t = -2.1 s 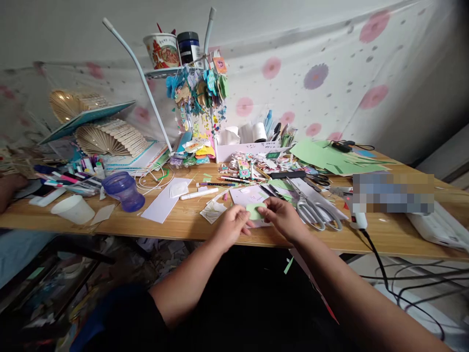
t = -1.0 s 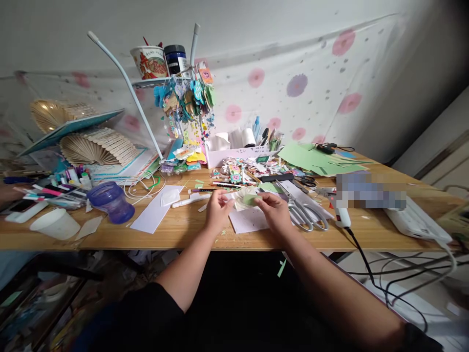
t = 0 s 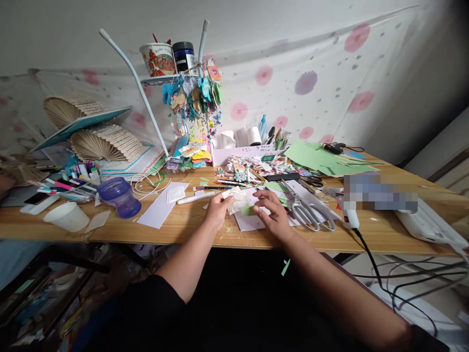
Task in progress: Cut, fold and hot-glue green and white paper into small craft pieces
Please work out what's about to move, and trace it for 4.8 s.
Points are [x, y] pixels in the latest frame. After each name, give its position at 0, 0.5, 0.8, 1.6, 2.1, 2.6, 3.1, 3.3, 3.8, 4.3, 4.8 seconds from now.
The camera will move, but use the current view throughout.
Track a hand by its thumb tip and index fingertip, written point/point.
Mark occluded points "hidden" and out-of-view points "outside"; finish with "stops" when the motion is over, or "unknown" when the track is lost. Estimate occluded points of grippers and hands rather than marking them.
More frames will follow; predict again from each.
white hot glue gun: [351, 214] [351, 214] [351, 214] [351, 214] [351, 214] [351, 214] [351, 214] [351, 214] [359, 203] [287, 234] [288, 234]
white fringed paper piece: [239, 200] [235, 203] [246, 196] [246, 197] [247, 197] [246, 197] [240, 197] [243, 196] [250, 203] [241, 203] [244, 202]
green paper circle: [248, 210] [251, 205] [254, 201] [250, 207] [249, 207] [250, 206] [245, 203] [247, 205] [254, 210] [248, 209] [250, 209]
left hand: [236, 196]/[235, 194] [235, 195]/[234, 191] [242, 200]/[243, 198] [246, 203]/[244, 205] [246, 203]/[240, 206] [251, 204]/[248, 204] [243, 201]/[242, 201] [248, 203]/[245, 203] [252, 207]/[250, 210] [245, 211]/[242, 223] [246, 212]/[242, 225]
right hand: [254, 207]/[255, 210] [244, 217]/[239, 217] [263, 198]/[261, 201] [253, 202]/[259, 205] [252, 206]/[257, 203] [254, 201]/[260, 206] [302, 195]/[302, 196] [339, 203]/[355, 204] [326, 213]/[326, 208] [271, 240]/[283, 250] [274, 238]/[285, 249]

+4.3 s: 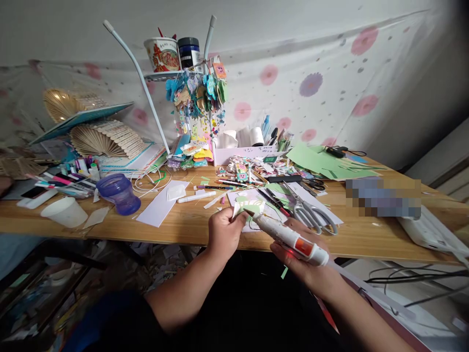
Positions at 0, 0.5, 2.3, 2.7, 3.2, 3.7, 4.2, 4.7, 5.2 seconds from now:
white hot glue gun: [292, 238] [293, 237] [366, 199] [373, 221] stops
white fringed paper piece: [245, 203] [247, 203] [248, 207] [247, 214] [248, 217] [246, 212] [247, 213] [249, 219] [248, 221]
green paper circle: [251, 210] [253, 210] [251, 215] [251, 221] [253, 223] [253, 222] [252, 223] [254, 227] [253, 230]
left hand: [248, 211]/[244, 224] [248, 213]/[244, 226] [253, 212]/[249, 214] [251, 216]/[249, 216] [253, 219]/[251, 218] [251, 217]/[250, 218] [250, 218]/[249, 220] [255, 223]/[253, 224] [255, 223]/[251, 225]
right hand: [274, 242]/[287, 253] [278, 241]/[289, 253] [344, 204]/[367, 215] [302, 210]/[300, 208] [265, 215]/[263, 220] [260, 215]/[260, 222] [259, 214]/[259, 220] [259, 215]/[259, 222] [258, 218]/[257, 225]

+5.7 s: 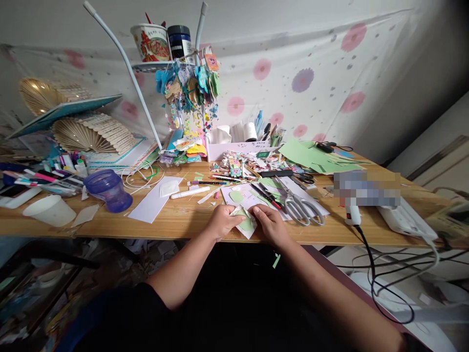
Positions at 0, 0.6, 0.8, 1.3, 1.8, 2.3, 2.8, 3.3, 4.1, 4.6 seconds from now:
green paper circle: [246, 225] [247, 227] [247, 228] [248, 226] [247, 222] [249, 222] [247, 219] [245, 213] [248, 217] [253, 216]
left hand: [247, 218]/[243, 220] [248, 219]/[242, 222] [249, 219]/[238, 223] [248, 218]/[243, 222] [247, 216]/[243, 218] [247, 213]/[243, 219] [245, 210]/[242, 217] [247, 210]/[243, 209] [249, 209]/[247, 211] [248, 210]/[238, 222]
right hand: [252, 208]/[250, 218] [247, 209]/[250, 219] [245, 212]/[247, 217] [249, 208]/[249, 214] [250, 208]/[251, 216] [249, 209]/[251, 213] [252, 205]/[251, 212] [251, 206]/[252, 211] [253, 207]/[254, 209] [256, 204]/[256, 207]

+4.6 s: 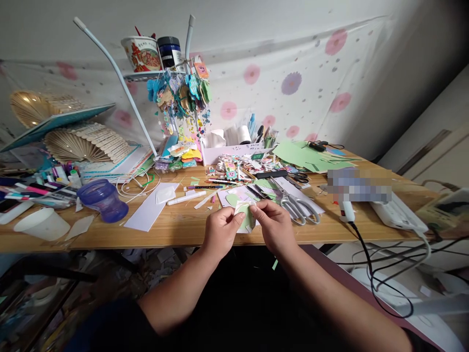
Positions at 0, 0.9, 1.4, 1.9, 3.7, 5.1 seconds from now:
white hot glue gun: [347, 208] [357, 192] [288, 230] [283, 230] hidden [339, 208]
white fringed paper piece: [242, 211] [240, 204] [232, 205] [230, 207] [237, 210] [251, 229]
green paper circle: [248, 219] [235, 208] [228, 207] [231, 209] [232, 211] [252, 235]
left hand: [243, 214]/[234, 226] [232, 206]/[226, 221] [223, 207]/[220, 222] [229, 210]/[223, 227] [234, 205]/[229, 215] [250, 230]/[235, 241]
right hand: [250, 208]/[251, 210] [327, 202]/[326, 196] [270, 236]/[279, 241] [269, 232]/[279, 242] unknown

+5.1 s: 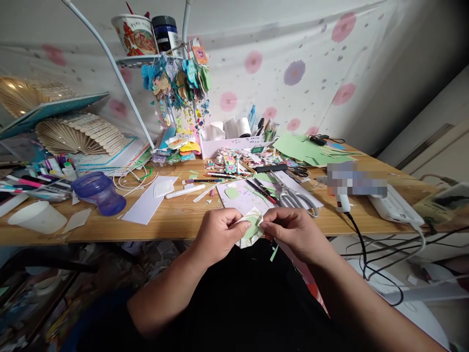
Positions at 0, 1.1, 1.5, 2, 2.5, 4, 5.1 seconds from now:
white fringed paper piece: [251, 222] [248, 221] [246, 223] [245, 224] [242, 235] [240, 214] [230, 199]
green paper circle: [251, 228] [249, 227] [247, 229] [247, 230] [244, 233] [243, 219] [229, 201]
left hand: [249, 223]/[234, 234] [247, 221]/[233, 232] [247, 220]/[233, 231] [247, 220]/[234, 231] [244, 220]/[230, 231] [241, 215]/[236, 223] [235, 204]/[236, 200]
right hand: [258, 225]/[262, 230] [256, 226]/[257, 227] [252, 223]/[255, 225] [251, 212]/[256, 223] [241, 214]/[248, 222] [252, 205]/[248, 211] [242, 205]/[245, 207]

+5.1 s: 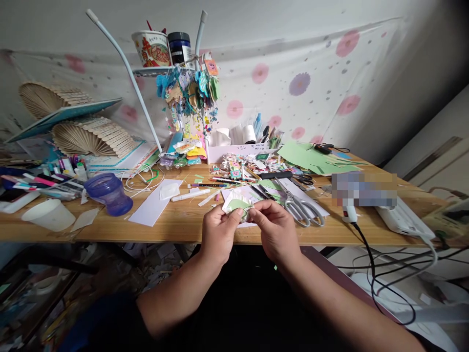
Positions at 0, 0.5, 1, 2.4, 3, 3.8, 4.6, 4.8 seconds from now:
white hot glue gun: [350, 209] [350, 209] [350, 209] [287, 228] [288, 228] [299, 226] [351, 193] [352, 204]
white fringed paper piece: [238, 204] [237, 204] [228, 195] [228, 207] [227, 205] [227, 205] [238, 212] [240, 214]
green paper circle: [237, 206] [237, 205] [229, 199] [233, 206] [229, 205] [232, 207] [235, 208] [237, 209]
left hand: [243, 209]/[243, 205] [241, 208]/[241, 204] [234, 204]/[232, 198] [228, 209]/[232, 210] [229, 209]/[228, 219] [231, 210]/[230, 216] [242, 209]/[241, 209] [244, 210]/[242, 211]
right hand: [250, 210]/[253, 213] [250, 209]/[252, 213] [350, 204]/[358, 201] [278, 234]/[285, 240] [276, 233]/[280, 241] [279, 234]/[280, 231] [339, 197]/[349, 207] [354, 204]/[356, 205]

